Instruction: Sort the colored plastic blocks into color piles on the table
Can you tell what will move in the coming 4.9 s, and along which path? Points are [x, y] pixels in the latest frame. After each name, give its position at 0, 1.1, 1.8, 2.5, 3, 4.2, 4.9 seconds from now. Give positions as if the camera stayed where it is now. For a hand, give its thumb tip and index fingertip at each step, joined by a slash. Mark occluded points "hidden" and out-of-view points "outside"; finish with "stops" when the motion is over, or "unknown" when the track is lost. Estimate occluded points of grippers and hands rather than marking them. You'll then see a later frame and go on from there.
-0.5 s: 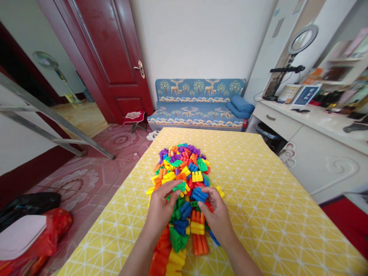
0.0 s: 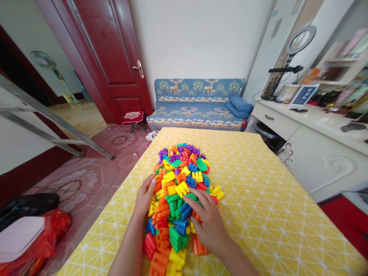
blue plastic block: hidden [277, 185] [278, 177] [281, 174] stops
blue plastic block: hidden hidden hidden [206, 182] [205, 183] [249, 186] [279, 186]
left hand: [155, 179]/[157, 175] [155, 173]/[156, 172] [155, 174]/[156, 172] [155, 174]/[157, 173] [155, 174]/[157, 172] [150, 174]/[149, 169] [151, 177]/[148, 171]
right hand: [196, 216]/[184, 200] [278, 186]/[277, 181] [276, 179]/[275, 174] [202, 187]/[200, 174] [200, 188]/[199, 176] [251, 185]/[250, 183] [279, 188]/[278, 185]

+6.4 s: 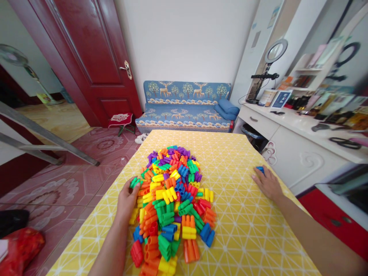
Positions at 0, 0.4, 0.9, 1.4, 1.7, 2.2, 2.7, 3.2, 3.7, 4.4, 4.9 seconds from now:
blue plastic block: hidden hidden [196, 167] [235, 179] [240, 183] [247, 178] [251, 166] stops
red plastic block: [193, 190] [193, 190] [193, 190] [193, 190] [193, 190] [193, 190] [193, 190] [193, 190] [193, 189] [232, 183] [228, 170]
right hand: [254, 175]/[256, 168] [204, 175]/[201, 162] [198, 169]/[196, 165] [239, 180]/[238, 174] [243, 188]/[239, 181] [248, 181]/[245, 176] [253, 172]/[249, 167] [214, 188]/[209, 181] [196, 193]/[191, 183] [232, 186]/[233, 177] [219, 178]/[226, 167]

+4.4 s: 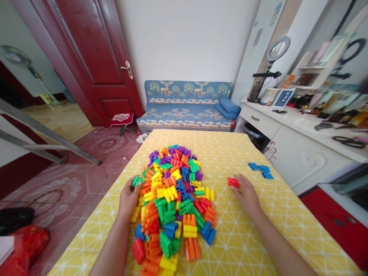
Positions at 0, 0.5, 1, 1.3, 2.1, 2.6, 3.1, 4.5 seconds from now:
red plastic block: [233, 182] [229, 170] [229, 156] stops
yellow plastic block: [200, 192] [200, 192] [200, 192] [200, 192] [200, 192] [201, 193] [229, 182] [199, 196]
yellow plastic block: [210, 194] [210, 194] [210, 194] [210, 194] [209, 195] [210, 199] [211, 204] [211, 204]
right hand: [233, 185]/[234, 176] [220, 177]/[227, 166] [222, 161]/[227, 153] [221, 160]/[227, 151] [204, 196]/[202, 183] [205, 194]/[204, 190] [231, 186]/[231, 182] [195, 185]/[193, 181]

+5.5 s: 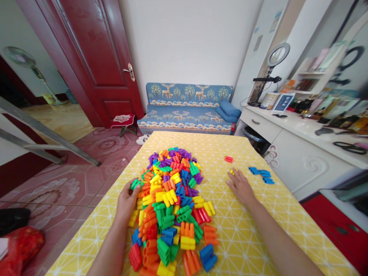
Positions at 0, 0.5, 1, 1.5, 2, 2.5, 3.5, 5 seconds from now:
yellow plastic block: [209, 208] [209, 208] [212, 209] [239, 188] [240, 179] stops
red plastic block: [204, 214] [204, 214] [204, 214] [204, 214] [204, 214] [204, 214] [204, 214] [234, 160]
right hand: [228, 181]/[228, 173] [224, 186]/[224, 173] [208, 218]/[205, 201] [240, 185]/[240, 182] [236, 188]/[235, 187] [231, 187]/[230, 182] [219, 197]/[219, 190] [237, 163]/[236, 162]

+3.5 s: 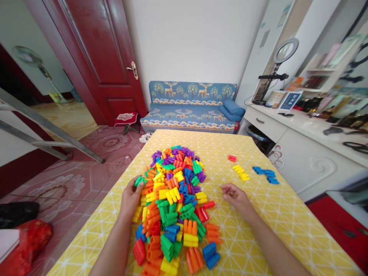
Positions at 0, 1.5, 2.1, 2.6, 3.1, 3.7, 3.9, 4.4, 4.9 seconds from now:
yellow plastic block: [201, 198] [201, 198] [201, 198] [205, 198] [210, 198] [233, 188] [230, 186] [234, 172] [234, 171]
red plastic block: [209, 205] [237, 159] stops
right hand: [222, 195]/[222, 189] [240, 162]/[240, 161] [205, 196]/[201, 190] [211, 204]/[208, 198] [214, 204]/[208, 193] [231, 190]/[233, 183] [229, 187]/[229, 180] [234, 173]/[234, 168] [187, 194]/[185, 182]

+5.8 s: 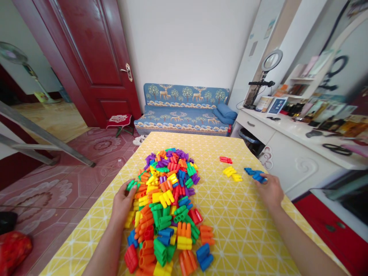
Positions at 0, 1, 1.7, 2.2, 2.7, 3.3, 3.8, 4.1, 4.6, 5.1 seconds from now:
blue plastic block: [184, 202] [184, 202] [212, 199] [230, 194] [259, 185] stops
purple plastic block: [195, 179] [195, 179] [195, 179] [195, 179] [195, 179] [195, 179] [196, 177] [207, 181] [211, 188] [234, 192]
right hand: [255, 179]/[259, 175] [195, 207]/[193, 199] [219, 203]/[213, 197] [230, 196]/[229, 190] [262, 188]/[262, 183] [246, 191]/[244, 188] [195, 181]/[198, 173] [203, 179]/[204, 177] [208, 191]/[208, 181] [232, 195]/[234, 189]

